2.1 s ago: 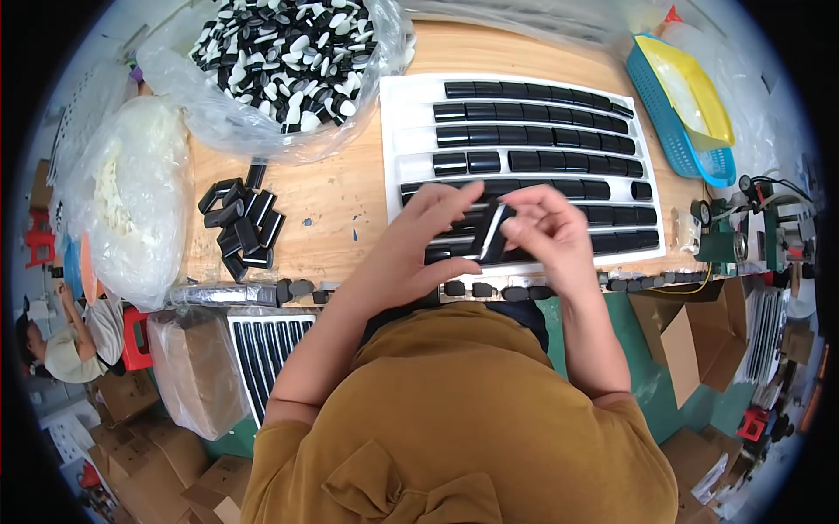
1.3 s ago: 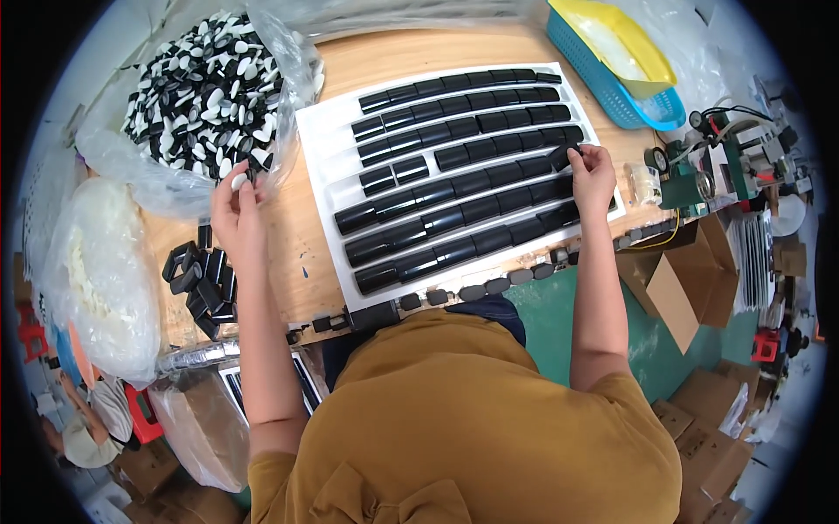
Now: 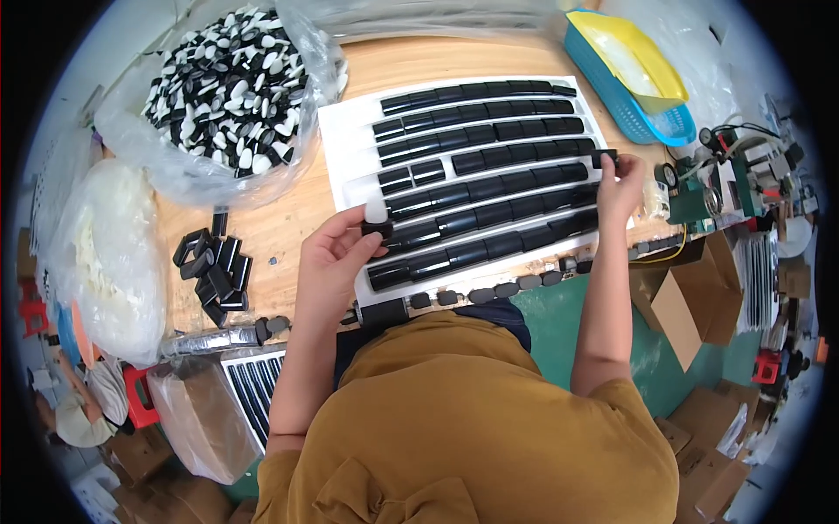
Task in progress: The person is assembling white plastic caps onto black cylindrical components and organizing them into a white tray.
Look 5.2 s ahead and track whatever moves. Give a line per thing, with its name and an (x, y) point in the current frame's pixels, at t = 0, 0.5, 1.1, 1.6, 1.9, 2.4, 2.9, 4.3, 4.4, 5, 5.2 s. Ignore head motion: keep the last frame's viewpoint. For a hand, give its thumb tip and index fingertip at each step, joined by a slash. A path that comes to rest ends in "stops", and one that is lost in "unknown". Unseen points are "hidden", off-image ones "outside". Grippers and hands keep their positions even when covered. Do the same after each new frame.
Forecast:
black glossy tube: (604, 159) (435, 197) (411, 231) (405, 229) (389, 222) (393, 256) (418, 248) hidden hidden hidden (574, 169)
black glossy tube: (586, 147) (586, 147) (586, 147) (586, 147) (586, 147) (586, 147) (586, 147) (586, 148) (587, 148) (581, 133) (523, 144)
white cap with black base: (376, 219) (426, 238) (419, 257) hidden hidden hidden hidden hidden hidden hidden hidden
left hand: (374, 237)/(374, 209) (419, 261)/(407, 210) (419, 256)/(404, 211) (415, 254)/(407, 215) (407, 242)/(401, 203) (426, 295)/(405, 205) (432, 288)/(420, 214) (308, 226)/(311, 213) (302, 222)/(306, 211) (297, 152)/(287, 154) (291, 157)/(279, 160)
right hand: (600, 155)/(620, 158) (460, 191)/(459, 170) (440, 220)/(434, 193) (431, 216)/(426, 188) (412, 276)/(414, 176) (435, 306)/(416, 205) (439, 294)/(425, 212) (585, 146)/(602, 147) (583, 146)/(602, 147) (578, 133)/(598, 126) (526, 146)/(542, 129)

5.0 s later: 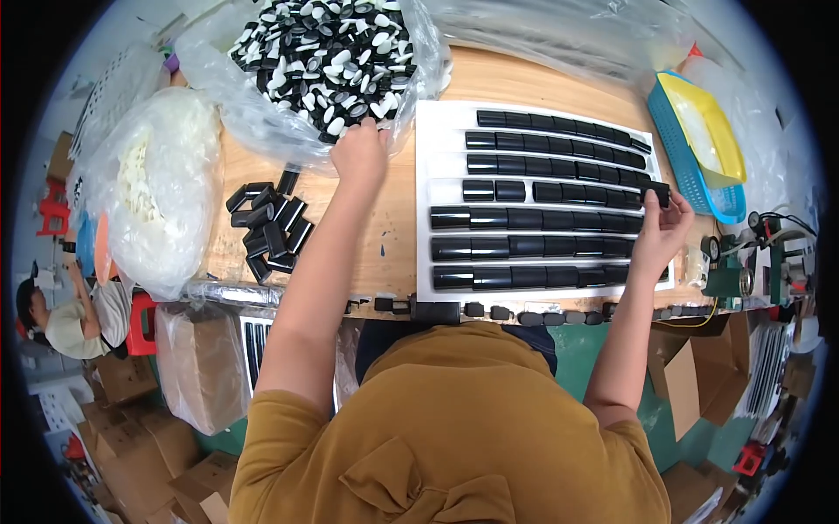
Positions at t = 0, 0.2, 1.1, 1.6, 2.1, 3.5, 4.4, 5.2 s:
black glossy tube: (654, 194) (606, 191) (514, 208) (503, 227) (500, 227) (491, 261) (489, 264) (652, 205)
white cap with black base: hidden (374, 126) (486, 235) (479, 250) hidden hidden hidden hidden
left hand: (386, 134)/(374, 132) (380, 137)/(367, 136) (474, 256)/(476, 221) (483, 257)/(470, 197) (479, 254)/(472, 207) (484, 328)/(480, 212) (487, 303)/(489, 221) (408, 222)/(414, 205)
right hand: (652, 193)/(669, 192) (609, 194)/(625, 182) (514, 220)/(529, 188) (508, 236)/(520, 200) (499, 244)/(516, 198) (492, 324)/(496, 217) (488, 309)/(498, 223) (642, 207)/(666, 209)

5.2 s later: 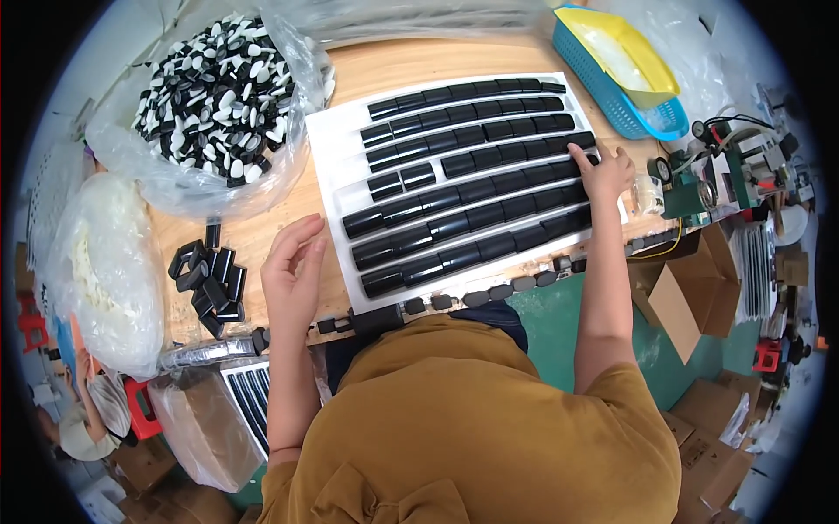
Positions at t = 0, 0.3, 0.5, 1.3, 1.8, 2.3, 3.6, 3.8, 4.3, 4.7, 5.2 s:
black glossy tube: (564, 144) (564, 144) (564, 144) (564, 144) (564, 144) (567, 149) (406, 230) (399, 240) (397, 251) (381, 252) (310, 242)
left hand: (320, 242)/(321, 223) (302, 238)/(303, 221) (294, 242)/(294, 225) (277, 244)/(278, 233) (280, 243)/(280, 232) (270, 228)/(271, 220) (367, 246)/(369, 224) (374, 255)/(376, 235) (380, 267)/(378, 251) (364, 269)/(361, 253) (323, 262)/(308, 250)
right hand: (571, 149)/(598, 143) (588, 142)/(597, 136) (577, 141)/(573, 127) (589, 145)/(577, 125) (581, 143)/(569, 131) (573, 155)/(575, 141) (429, 231)/(420, 206) (426, 240)/(416, 212) (424, 250)/(411, 223) (406, 252)/(391, 226) (319, 244)/(307, 231)

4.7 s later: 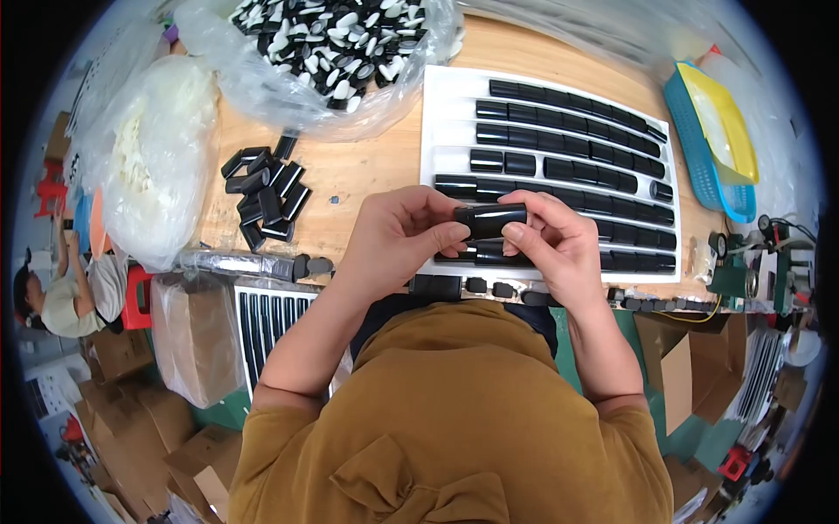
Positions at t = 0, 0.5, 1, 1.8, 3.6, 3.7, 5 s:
black glossy tube: (494, 220) (402, 184) (396, 191) (403, 189) (416, 159) (431, 150) (652, 189)
left hand: (458, 231)/(458, 215) (395, 211)/(386, 194) (397, 208)/(389, 196) (397, 209)/(390, 196) (354, 107)/(355, 102) (350, 103)/(351, 98) (341, 133)/(337, 114)
right hand: (507, 230)/(500, 200) (404, 191)/(396, 175) (402, 198)/(384, 185) (404, 197)/(392, 185) (422, 163)/(422, 144) (437, 155)/(438, 136) (648, 185)/(657, 193)

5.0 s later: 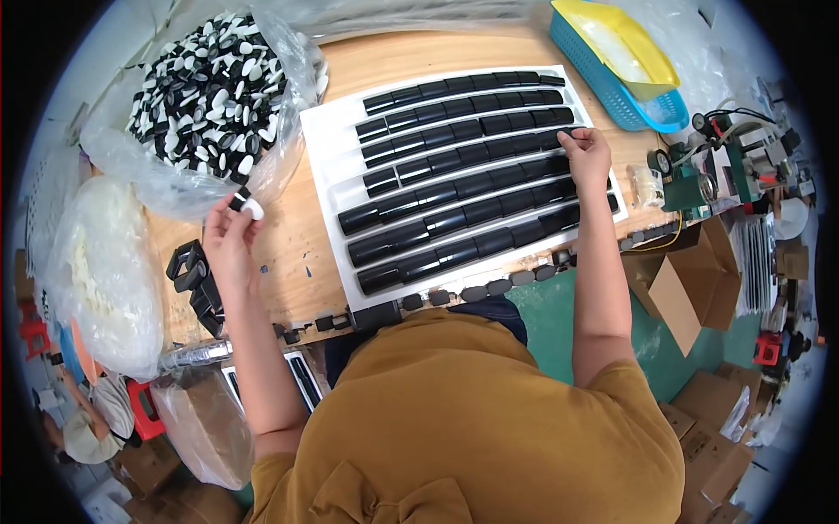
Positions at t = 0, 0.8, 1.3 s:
black glossy tube: (566, 136) (549, 142) (543, 143)
white cap with black base: (246, 204) (294, 234) (305, 236)
left hand: (245, 210)/(237, 193) (294, 240)/(280, 216) (304, 246)/(290, 233)
right hand: (560, 135)/(572, 138) (556, 139)/(573, 144) (519, 140)/(547, 136)

